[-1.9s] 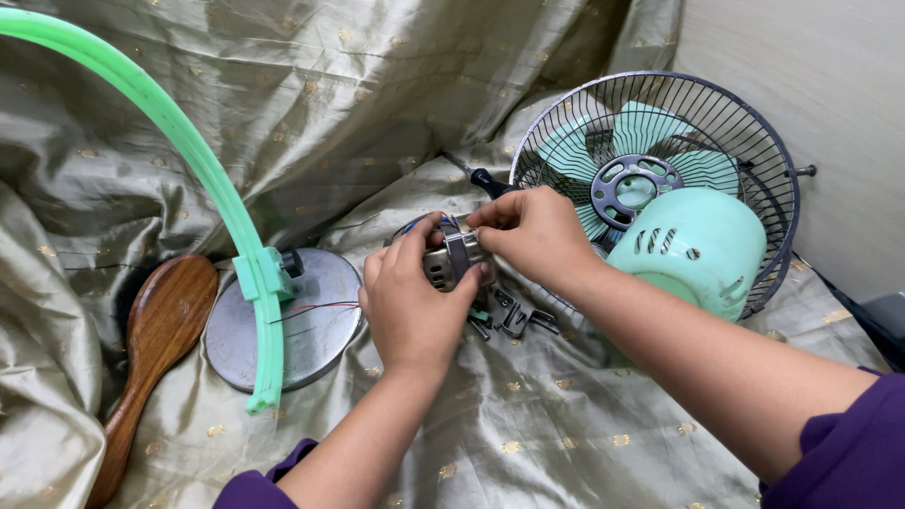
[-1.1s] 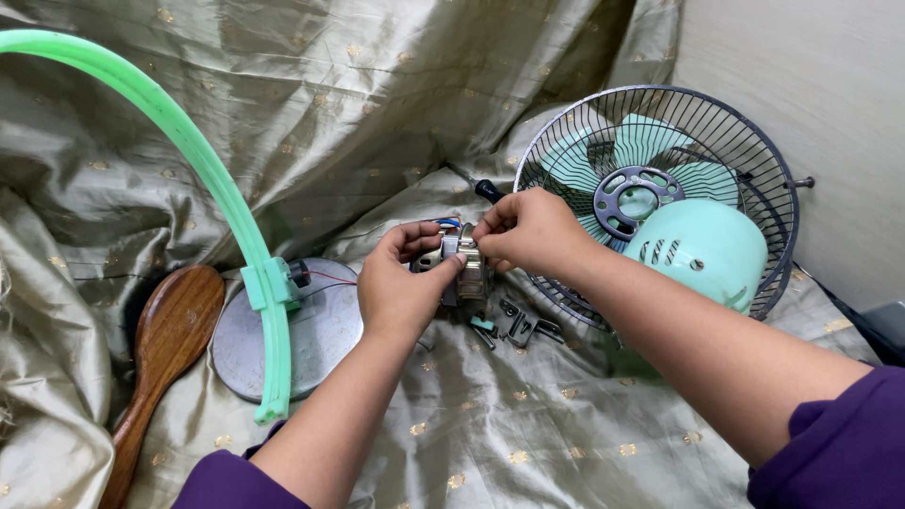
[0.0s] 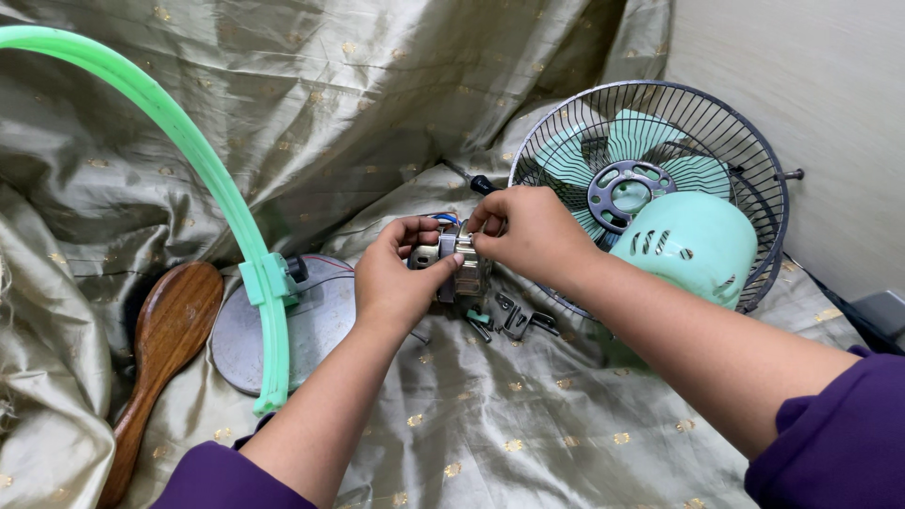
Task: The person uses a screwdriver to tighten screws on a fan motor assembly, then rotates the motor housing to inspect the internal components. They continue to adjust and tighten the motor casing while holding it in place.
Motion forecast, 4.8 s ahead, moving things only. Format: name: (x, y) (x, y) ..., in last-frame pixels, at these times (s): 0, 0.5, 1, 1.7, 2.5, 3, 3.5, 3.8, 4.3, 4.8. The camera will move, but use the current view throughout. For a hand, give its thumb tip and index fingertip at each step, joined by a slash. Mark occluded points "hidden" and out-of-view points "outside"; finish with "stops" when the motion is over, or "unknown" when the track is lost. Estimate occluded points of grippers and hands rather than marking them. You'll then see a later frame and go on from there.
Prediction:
left hand: (457, 260)/(433, 229) (457, 259)/(434, 232) (459, 260)/(436, 233) (459, 264)/(437, 235) (462, 264)/(438, 236) (460, 265)/(436, 237) (463, 263)/(439, 235) (466, 266)/(439, 244) (477, 275)/(448, 258) (475, 274)/(447, 254)
right hand: (481, 241)/(480, 229) (480, 245)/(479, 230) (484, 242)/(488, 239) (485, 247)/(486, 235) (477, 248)/(472, 237) (477, 247)/(485, 236) (476, 239)/(484, 231) (474, 238)/(486, 232) (483, 248)/(492, 246) (485, 260)/(494, 249)

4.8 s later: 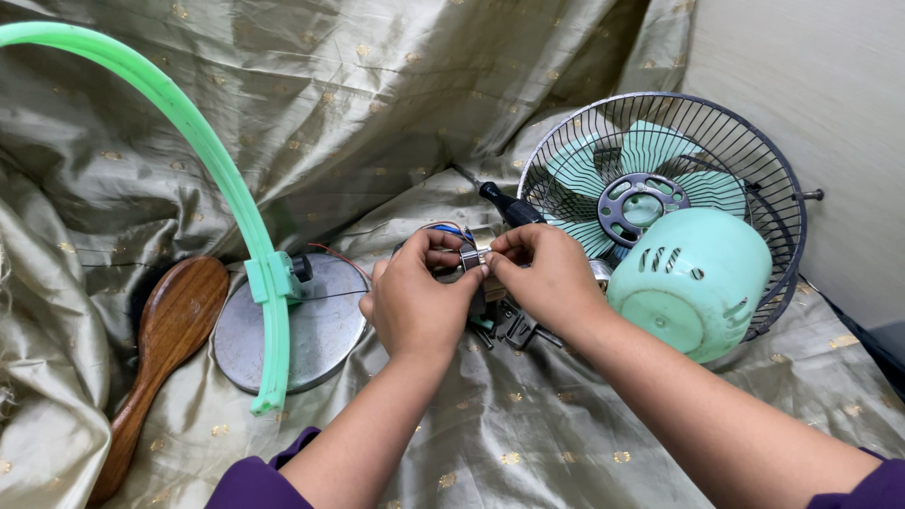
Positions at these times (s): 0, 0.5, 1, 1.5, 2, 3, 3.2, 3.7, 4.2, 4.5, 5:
metal fan motor: (472, 273) (470, 281) (465, 278) (457, 273) (452, 268) (461, 264) (461, 262) (464, 268) (446, 260) stops
black-handled screwdriver: (499, 199) (499, 199) (499, 199) (499, 199) (499, 199) (499, 199) (497, 191) (491, 181) (541, 259) (554, 298) (553, 306)
long metal screw: (479, 253) (483, 261) (475, 246) (456, 252) hidden hidden hidden hidden hidden hidden hidden
left hand: (481, 273)/(454, 252) (456, 271)/(464, 245) (475, 261)/(473, 214) (489, 301)/(426, 215) (479, 299)/(422, 230) (478, 291)/(437, 242) (482, 285)/(433, 241) (479, 311)/(443, 246) (461, 251)/(405, 230) stops
right hand: (492, 260)/(501, 250) (480, 283)/(505, 265) (489, 250)/(491, 236) (462, 236)/(447, 228) (463, 266)/(437, 229) (482, 236)/(482, 213) (507, 228)/(514, 188) (533, 178)/(503, 199) (538, 261)/(545, 246) (558, 276)/(570, 272) (549, 277)/(559, 245)

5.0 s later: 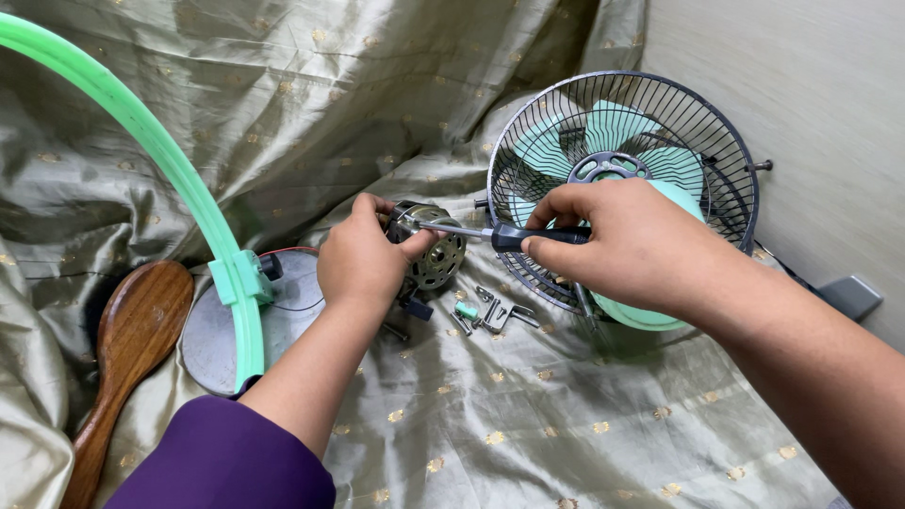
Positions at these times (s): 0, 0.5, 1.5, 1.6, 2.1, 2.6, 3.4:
right hand: (524, 250)/(533, 222) (522, 243)/(539, 238) (533, 227)/(529, 244) (531, 225)/(527, 240) (534, 248)/(533, 214) (529, 264)/(538, 219) (519, 237)/(540, 226)

